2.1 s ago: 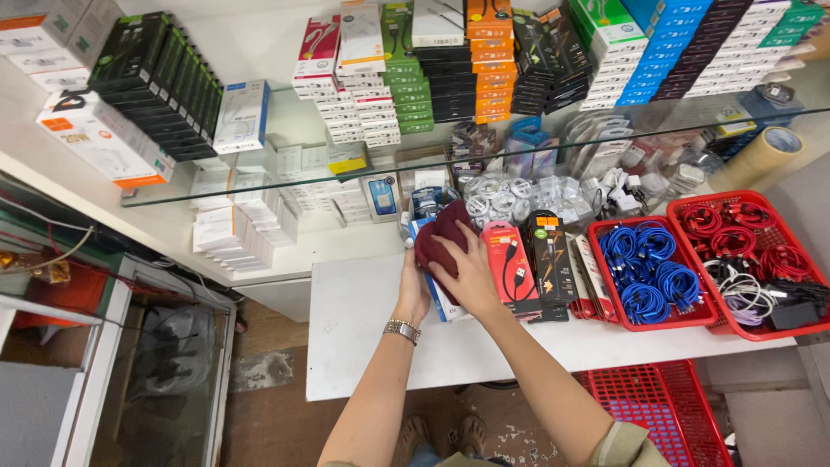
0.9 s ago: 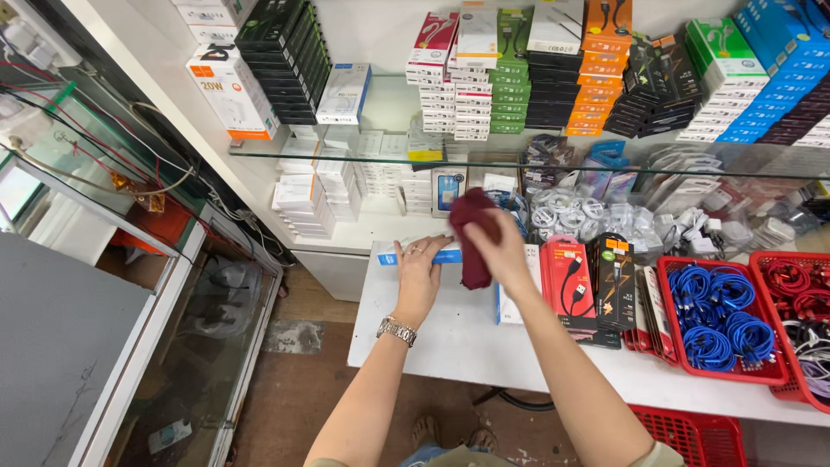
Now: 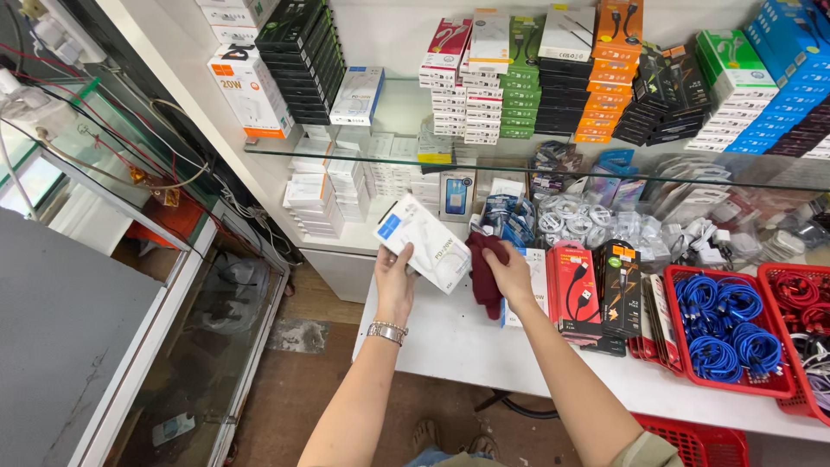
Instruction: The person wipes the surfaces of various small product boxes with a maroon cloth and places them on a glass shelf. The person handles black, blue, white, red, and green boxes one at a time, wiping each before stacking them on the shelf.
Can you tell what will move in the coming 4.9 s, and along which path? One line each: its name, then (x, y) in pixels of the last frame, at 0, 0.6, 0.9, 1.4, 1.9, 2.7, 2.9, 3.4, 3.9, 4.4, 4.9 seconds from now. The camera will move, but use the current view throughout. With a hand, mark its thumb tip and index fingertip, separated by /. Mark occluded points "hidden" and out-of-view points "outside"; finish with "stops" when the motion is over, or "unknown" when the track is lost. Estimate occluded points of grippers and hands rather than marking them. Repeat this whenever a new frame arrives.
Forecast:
maroon cloth: (486, 270) (457, 243) (472, 254) (469, 250) (474, 257) (490, 255) (484, 287) (468, 332) (467, 322) stops
white and blue cable box: (424, 241) (413, 238) (410, 256) (404, 245) (410, 250) (459, 265) (444, 256) (412, 265) (386, 166) (357, 100) (354, 80)
left hand: (420, 249)/(411, 234) (393, 240)/(387, 233) (380, 260)/(384, 255) (379, 251)/(375, 251) (392, 244)/(386, 244) (441, 232)/(430, 224) (420, 227)/(413, 224) (391, 239)/(371, 229) (365, 180)/(349, 169) (351, 143)/(340, 120) (356, 137)/(350, 100)
right hand: (481, 246)/(492, 236) (451, 257)/(458, 238) (466, 252)/(472, 233) (457, 263)/(470, 244) (474, 258)/(480, 240) (482, 222)/(461, 223) (475, 247)/(454, 251) (455, 281)/(455, 277) (399, 188)/(406, 175) (368, 133)/(378, 114) (364, 124)/(370, 98)

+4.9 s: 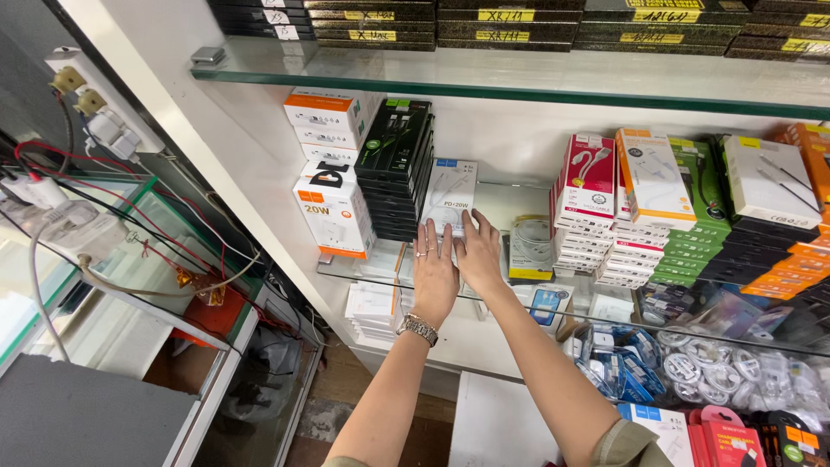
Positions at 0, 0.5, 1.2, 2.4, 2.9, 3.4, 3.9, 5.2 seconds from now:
maroon cloth: outside outside outside outside (712, 430) (654, 440) (669, 399) (629, 422)
white and blue cable box: (661, 436) (661, 436) (661, 436) (640, 440) outside outside (643, 450) (572, 415)
left hand: (449, 263)/(448, 223) (482, 275)/(480, 245) (568, 427)/(548, 414) (648, 439)/(622, 424) outside/(620, 434) outside/(612, 451) outside/(619, 441) (532, 389)/(524, 374)
right hand: (457, 243)/(465, 213) (481, 258)/(491, 227) outside/(594, 441) outside/(812, 448) (728, 429)/(740, 406) (683, 425)/(678, 397) (685, 387)/(670, 373) (666, 415)/(635, 395)

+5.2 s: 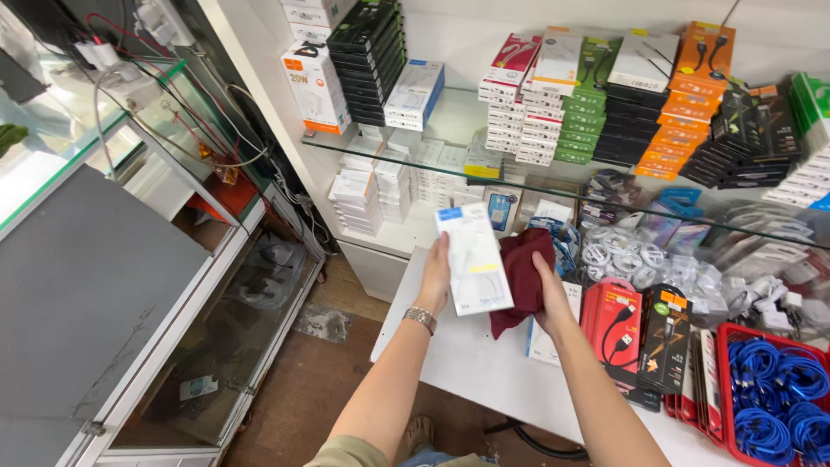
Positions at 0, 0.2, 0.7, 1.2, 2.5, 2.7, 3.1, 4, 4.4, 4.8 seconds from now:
maroon cloth: (523, 275) (516, 257) (500, 250) (501, 245) (488, 331) stops
white and blue cable box: (473, 258) (486, 270) (483, 271) (475, 263) (454, 254) (448, 245) (422, 173) (402, 76) (403, 71) (407, 80)
left hand: (441, 231)/(446, 233) (491, 245)/(467, 236) (471, 238)/(491, 242) (463, 241)/(452, 228) (424, 239)/(443, 237) (422, 225)/(433, 231) (398, 180)/(397, 179) (396, 127)/(392, 96) (397, 129)/(396, 94) (400, 138)/(401, 118)
right hand: (538, 253)/(526, 249) (523, 235)/(503, 235) (502, 228)/(502, 220) (497, 236)/(508, 221) (484, 263)/(480, 269) (463, 255)/(458, 254) (428, 186)/(439, 180) (408, 117)/(423, 90) (404, 106)/(421, 81) (418, 113)/(427, 95)

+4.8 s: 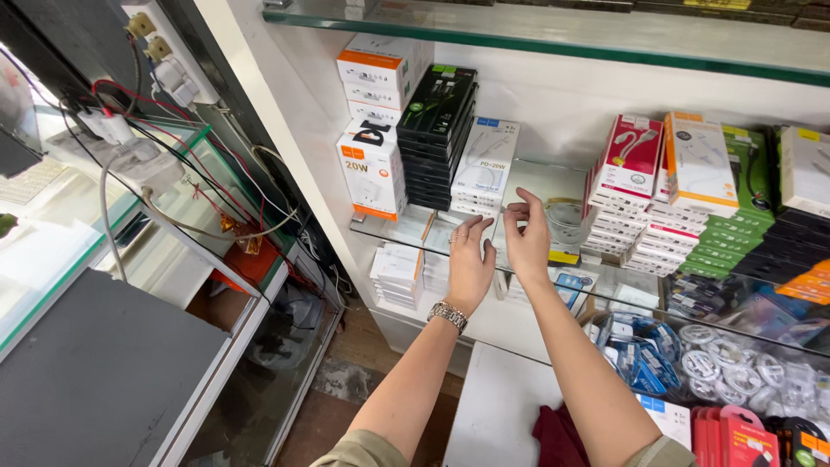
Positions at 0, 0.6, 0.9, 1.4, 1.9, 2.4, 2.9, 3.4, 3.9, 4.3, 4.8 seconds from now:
maroon cloth: (558, 437) (558, 437) (554, 435) (621, 430) (693, 437) (686, 387) (626, 371) (617, 355) (604, 372) (603, 378) (580, 381)
white and blue cable box: (665, 424) (665, 424) (665, 424) (665, 424) (637, 452) (658, 460) (600, 428) (591, 418) (595, 442) (585, 421) (599, 456)
left hand: (488, 243)/(491, 220) (556, 378)/(553, 365) (562, 432)/(550, 411) (574, 389)/(568, 384) (632, 431)/(612, 422) (630, 451)/(616, 417) (572, 432)/(573, 401) (582, 424)/(573, 390) (581, 420)/(578, 378) (564, 379)/(559, 357) (570, 379)/(577, 359)
right hand: (508, 212)/(519, 191) (570, 377)/(574, 354) (590, 435)/(592, 406) (668, 437)/(669, 417) (745, 458)/(737, 437) (701, 396)/(730, 379) (642, 369)/(647, 347) (645, 354)/(638, 334) (626, 377)/(652, 349) (608, 394)/(616, 360) (582, 404)/(606, 365)

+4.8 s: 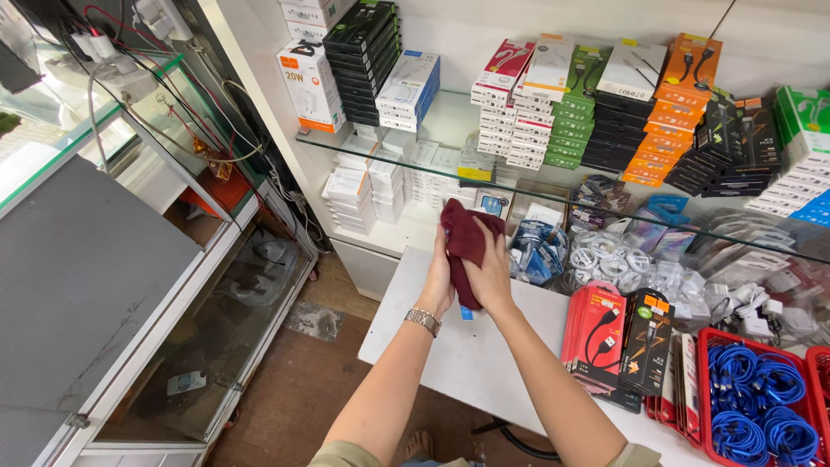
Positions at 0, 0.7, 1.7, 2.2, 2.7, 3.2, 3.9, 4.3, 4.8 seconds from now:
maroon cloth: (464, 244) (513, 231) (463, 281) (513, 230) (461, 264) (439, 274) (462, 339) stops
white and blue cable box: (460, 282) (463, 264) (410, 246) (452, 276) (419, 238) (396, 239) (405, 212) (401, 95) (392, 57)
left hand: (446, 231)/(464, 228) (463, 275)/(464, 242) (431, 237)/(396, 232) (439, 238)/(456, 240) (436, 234)/(388, 229) (395, 223)/(400, 232) (371, 184)/(389, 194) (369, 107)/(367, 104) (391, 114)/(388, 77)
right hand: (460, 257)/(479, 224) (509, 214)/(509, 206) (452, 280)/(460, 260) (498, 219)/(498, 213) (446, 276)/(464, 254) (436, 300)/(449, 261) (435, 226)/(426, 222) (413, 121)/(427, 113) (404, 92)/(423, 77)

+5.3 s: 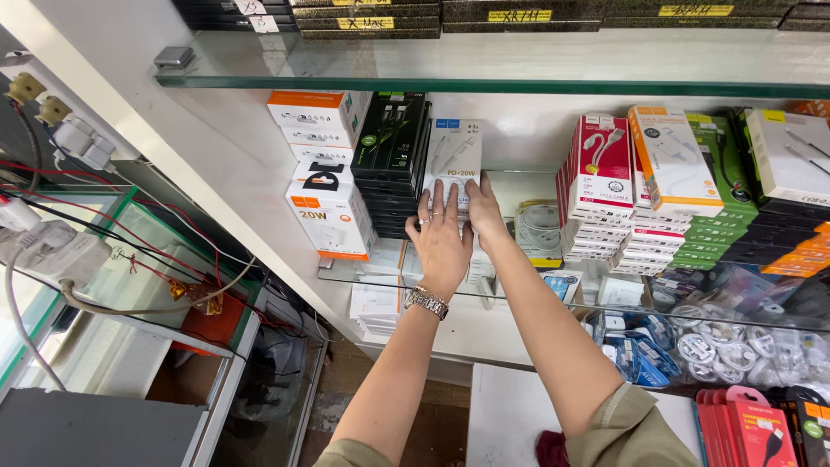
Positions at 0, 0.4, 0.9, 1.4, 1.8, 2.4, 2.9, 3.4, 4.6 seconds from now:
maroon cloth: (551, 450) (551, 450) (551, 450) (551, 450) (551, 450) outside (558, 399) (650, 439) (694, 371)
red cable box: (759, 431) (759, 431) (759, 431) (759, 431) (731, 441) (588, 443) (564, 454) (629, 440) (740, 460)
left hand: (466, 229)/(454, 189) (489, 261)/(483, 233) (642, 361)/(638, 351) (725, 440)/(702, 416) (729, 448)/(709, 433) (593, 439)/(574, 415) (541, 418)/(560, 403) (617, 403)/(628, 400) (739, 427)/(714, 401)
right hand: (471, 183)/(478, 171) (493, 227)/(496, 211) (638, 343)/(626, 326) (763, 435)/(750, 416) (748, 449)/(759, 432) outside/(607, 427) (598, 432)/(596, 387) (708, 459)/(710, 420) (762, 398)/(745, 374)

